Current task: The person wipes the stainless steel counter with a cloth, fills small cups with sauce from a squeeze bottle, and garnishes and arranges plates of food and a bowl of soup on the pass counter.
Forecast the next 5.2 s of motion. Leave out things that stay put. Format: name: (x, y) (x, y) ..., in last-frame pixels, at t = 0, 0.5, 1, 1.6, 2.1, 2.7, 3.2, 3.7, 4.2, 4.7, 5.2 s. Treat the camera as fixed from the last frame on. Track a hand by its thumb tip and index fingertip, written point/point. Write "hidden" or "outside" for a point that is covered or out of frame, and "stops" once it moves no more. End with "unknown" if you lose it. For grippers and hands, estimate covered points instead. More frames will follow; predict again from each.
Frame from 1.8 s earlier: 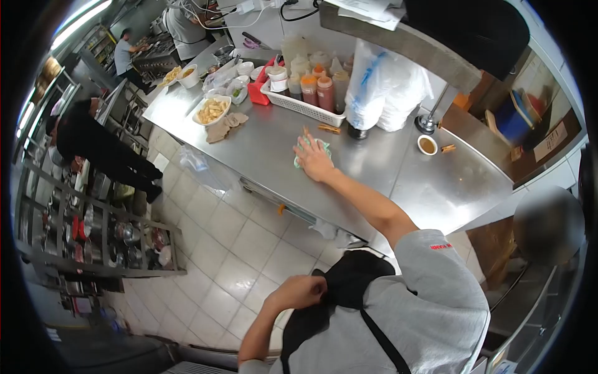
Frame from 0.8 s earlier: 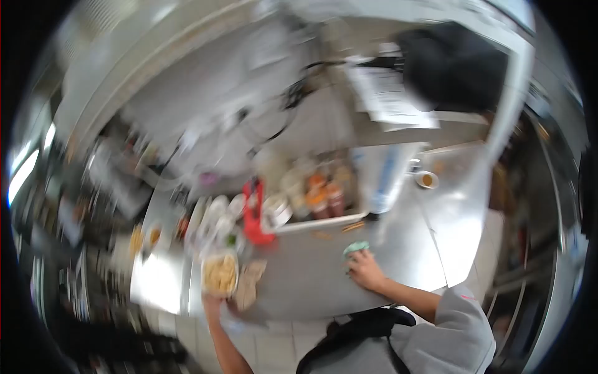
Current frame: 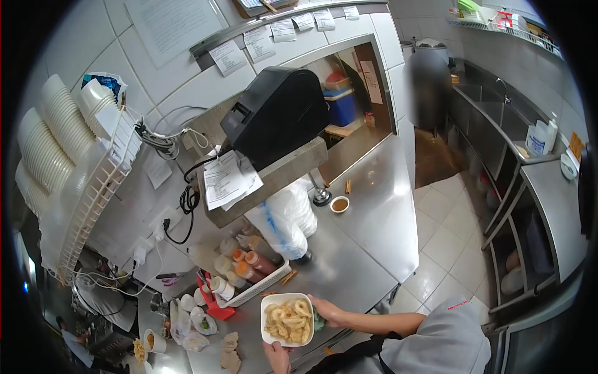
green cleaning cloth: (319, 320) (325, 297) (332, 272) (332, 280) (332, 287) (297, 352) (263, 344) (267, 338) (236, 344) (250, 337) (263, 330)
white square plate of fried rings: (287, 320) (338, 287) (360, 286) (319, 295) (278, 329) (291, 305) stops
white square plate heaped with fried strips: (139, 351) (139, 351) (139, 351) (139, 351) (139, 351) (139, 351) (137, 350) (137, 360) (187, 370) (237, 356) (220, 358)
left hand: (276, 339)/(278, 335) (318, 308)/(315, 298) (333, 294)/(336, 291) (299, 313)/(301, 310) (270, 351)/(273, 349) (243, 341)/(249, 335) (141, 363)/(145, 362) (143, 372)/(145, 371) outside outside/(234, 371) outside/(214, 370)
right hand: (309, 296)/(299, 304) (350, 262)/(352, 264) (319, 272)/(319, 272) (330, 278)/(324, 286) (330, 297)/(318, 288) (291, 358)/(279, 362) (249, 352)/(248, 345) (253, 344)/(252, 339) (210, 342)/(209, 337) (229, 336)/(229, 332) (247, 345)/(238, 339)

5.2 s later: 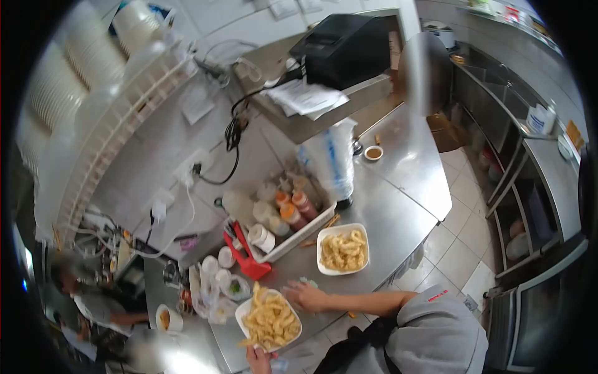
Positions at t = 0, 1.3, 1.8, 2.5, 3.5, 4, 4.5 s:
white square plate of fried rings: (343, 250) (343, 250) (342, 249) (396, 214) (392, 209) (392, 208) (396, 211)
white square plate heaped with fried strips: (269, 321) (267, 305) (275, 300) (342, 261) (352, 244) stops
left hand: (259, 346)/(258, 339) (269, 331)/(265, 326) (269, 327)/(269, 323) (335, 286)/(337, 285) (348, 282)/(350, 279) (347, 278)/(358, 280) (334, 300)/(337, 297)
right hand: (294, 302)/(284, 297) (297, 282)/(290, 280) (367, 254)/(363, 254) (419, 214)/(412, 211) (418, 192)/(409, 195) (417, 189)/(413, 198) (419, 160)/(419, 173)

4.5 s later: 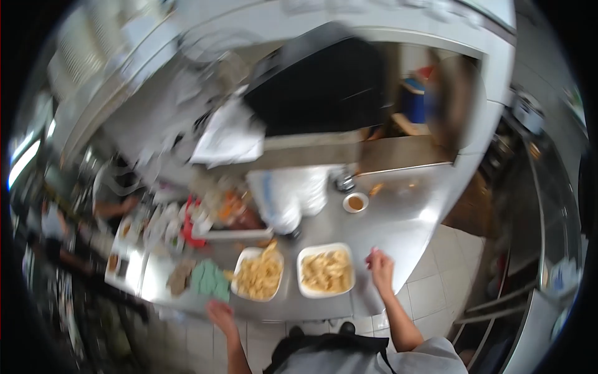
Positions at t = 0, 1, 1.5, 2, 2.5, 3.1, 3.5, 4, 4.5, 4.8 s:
small white sauce cup: hidden (184, 212) (169, 208) (168, 226) (180, 241) (249, 246) (364, 224) (372, 224) stops
small white sauce cup: hidden hidden (185, 214) (185, 214) (185, 214) (185, 214) (185, 214) (185, 214) (185, 214) (172, 212)
squeeze bottle of brown sauce: hidden (233, 198) (233, 198) (233, 198) (249, 196) (246, 230) (388, 237) (395, 229) (398, 225) (401, 225)
left hand: (210, 303)/(217, 302) (184, 214)/(184, 214) (169, 215)/(170, 214) (165, 237)/(163, 232) (175, 252)/(174, 246) (234, 255)/(236, 250) (356, 231)/(354, 232) (259, 240)/(266, 234) (183, 219)/(184, 218) (179, 217)/(180, 219)
right hand: (376, 250)/(368, 261) (213, 173)/(215, 165) (193, 191)/(201, 169) (233, 178)/(234, 168) (245, 184)/(255, 176) (239, 247)/(237, 225) (393, 238)/(395, 220) (385, 235)/(405, 222) (386, 230)/(403, 217) (385, 235)/(400, 221)

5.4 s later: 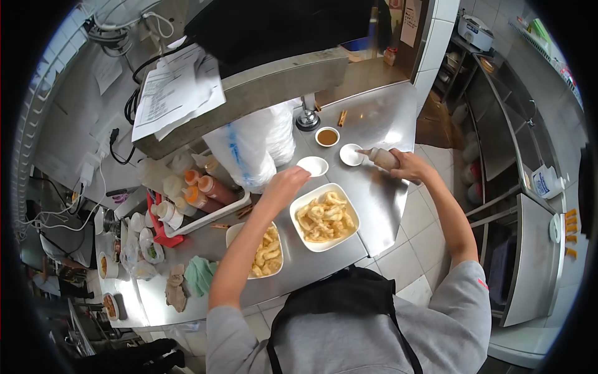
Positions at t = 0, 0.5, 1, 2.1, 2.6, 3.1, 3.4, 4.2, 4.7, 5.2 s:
small white sauce cup: (312, 166) (328, 167) stops
squeeze bottle of brown sauce: (384, 159) (392, 149) (393, 154) (388, 143) (391, 145) (376, 163) (364, 159) (367, 159) (343, 167) (129, 177)
left hand: (308, 179)/(306, 178) (347, 153)/(340, 148) (348, 147)/(346, 145) (329, 134)/(318, 139) (329, 138)/(312, 148) (311, 159)/(293, 167) (300, 169)/(281, 183) (205, 234)/(211, 243) (209, 281)/(201, 271) (187, 277)/(184, 276)
right hand: (396, 175)/(392, 155) (400, 166)/(396, 147) (403, 167)/(397, 150) (400, 147)/(392, 139) (402, 155)/(396, 141) (383, 176)/(375, 156) (375, 166)/(367, 153) (377, 168)/(368, 151) (350, 185)/(339, 154) (152, 169)/(137, 146)

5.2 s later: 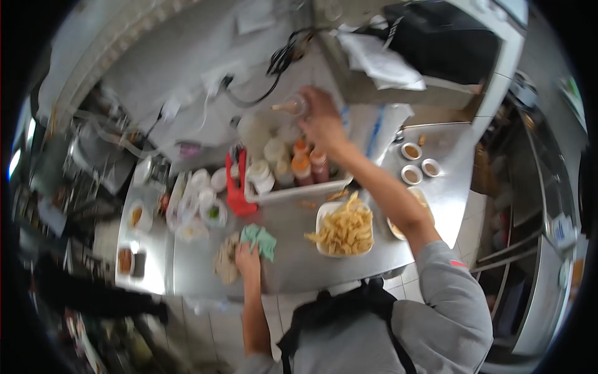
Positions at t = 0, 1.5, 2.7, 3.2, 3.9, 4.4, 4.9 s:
wooden clothespin: (421, 140) (421, 142) (451, 232) (446, 237) (449, 236) (449, 234) (435, 234)
left hand: (256, 246)/(251, 245) (316, 305)/(307, 301) (455, 237)/(449, 224) (446, 246)/(442, 230) (447, 246)/(442, 228) (449, 245)/(442, 227) (387, 267)/(392, 269)
right hand: (302, 116)/(305, 87) (430, 143)/(423, 137) (459, 223)/(452, 227) (456, 228)/(450, 229) (461, 224)/(454, 227) (460, 224)/(453, 225) (443, 227)/(435, 227)

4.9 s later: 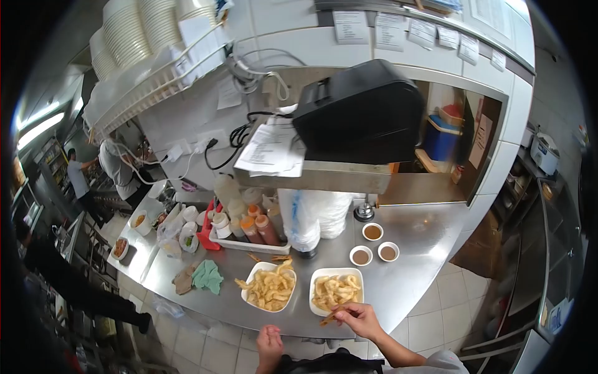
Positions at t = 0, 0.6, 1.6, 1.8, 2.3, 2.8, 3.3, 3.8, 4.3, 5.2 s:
wooden clothespin: (330, 318) (99, 257) (111, 245) (115, 254) (132, 283) (134, 295) (144, 283) (153, 269) (138, 258) (182, 274)
white square plate of sliced roast pork: (121, 248) (121, 248) (119, 260) (126, 268) (160, 286) (168, 293) (173, 283) (175, 265) (171, 263) (184, 268)
beige rag: (184, 279) (184, 279) (188, 278) (192, 278) (187, 267) (183, 271) (208, 278) (234, 284) stops
left hand: (270, 327)/(279, 331) (123, 281)/(129, 280) (113, 272)/(116, 271) (121, 284)/(123, 280) (146, 291)/(154, 287) (153, 294)/(162, 288) (158, 290)/(166, 281) (165, 272)/(169, 269) (158, 275)/(165, 272) (163, 278)/(168, 271)
right hand: (337, 314)/(332, 310) (125, 253)/(130, 256) (171, 273)/(172, 263) (173, 278)/(175, 267) (174, 263)/(170, 268) (163, 273)/(168, 267) (200, 280)/(194, 278) (165, 260)/(167, 251) (138, 224)/(137, 219) (195, 273)/(191, 270)

